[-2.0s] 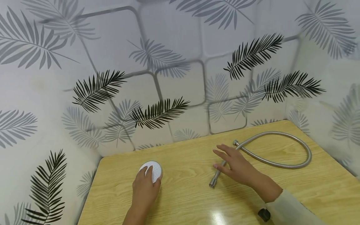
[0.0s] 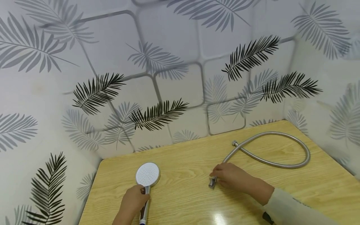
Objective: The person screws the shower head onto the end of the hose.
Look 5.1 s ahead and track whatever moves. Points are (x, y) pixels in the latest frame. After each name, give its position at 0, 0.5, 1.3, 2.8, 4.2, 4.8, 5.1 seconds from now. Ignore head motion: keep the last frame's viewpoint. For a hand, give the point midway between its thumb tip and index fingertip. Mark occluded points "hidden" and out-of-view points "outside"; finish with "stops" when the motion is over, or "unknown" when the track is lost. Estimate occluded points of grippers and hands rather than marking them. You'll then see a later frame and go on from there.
chrome shower head with white face: (147, 178) (148, 178) (154, 179) (152, 160) (152, 163) stops
flexible metal shower hose: (261, 134) (261, 134) (261, 134) (263, 138) (263, 140) stops
left hand: (151, 189) (156, 186) (161, 186) (168, 165) (173, 161) stops
right hand: (214, 174) (214, 176) (215, 178) (205, 167) (199, 170) stops

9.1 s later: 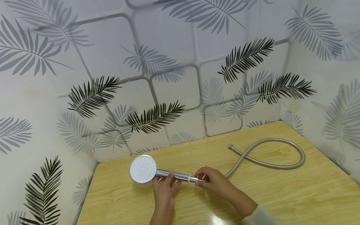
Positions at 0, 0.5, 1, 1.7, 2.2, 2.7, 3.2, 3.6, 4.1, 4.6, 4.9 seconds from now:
chrome shower head with white face: (147, 170) (148, 170) (149, 169) (149, 167) (149, 165) stops

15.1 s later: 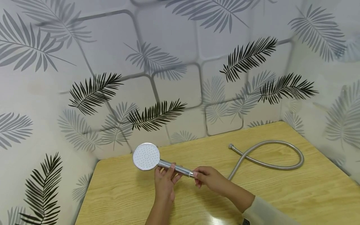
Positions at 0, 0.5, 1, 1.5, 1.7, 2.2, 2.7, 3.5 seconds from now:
chrome shower head with white face: (150, 158) (152, 158) (153, 161) (155, 165) (156, 167) (157, 168) stops
left hand: (171, 159) (171, 160) (173, 162) (175, 166) (174, 167) (176, 169) (176, 171) (176, 172)
right hand: (192, 171) (190, 172) (190, 172) (190, 173) (190, 174) (191, 176) (191, 180) (193, 183)

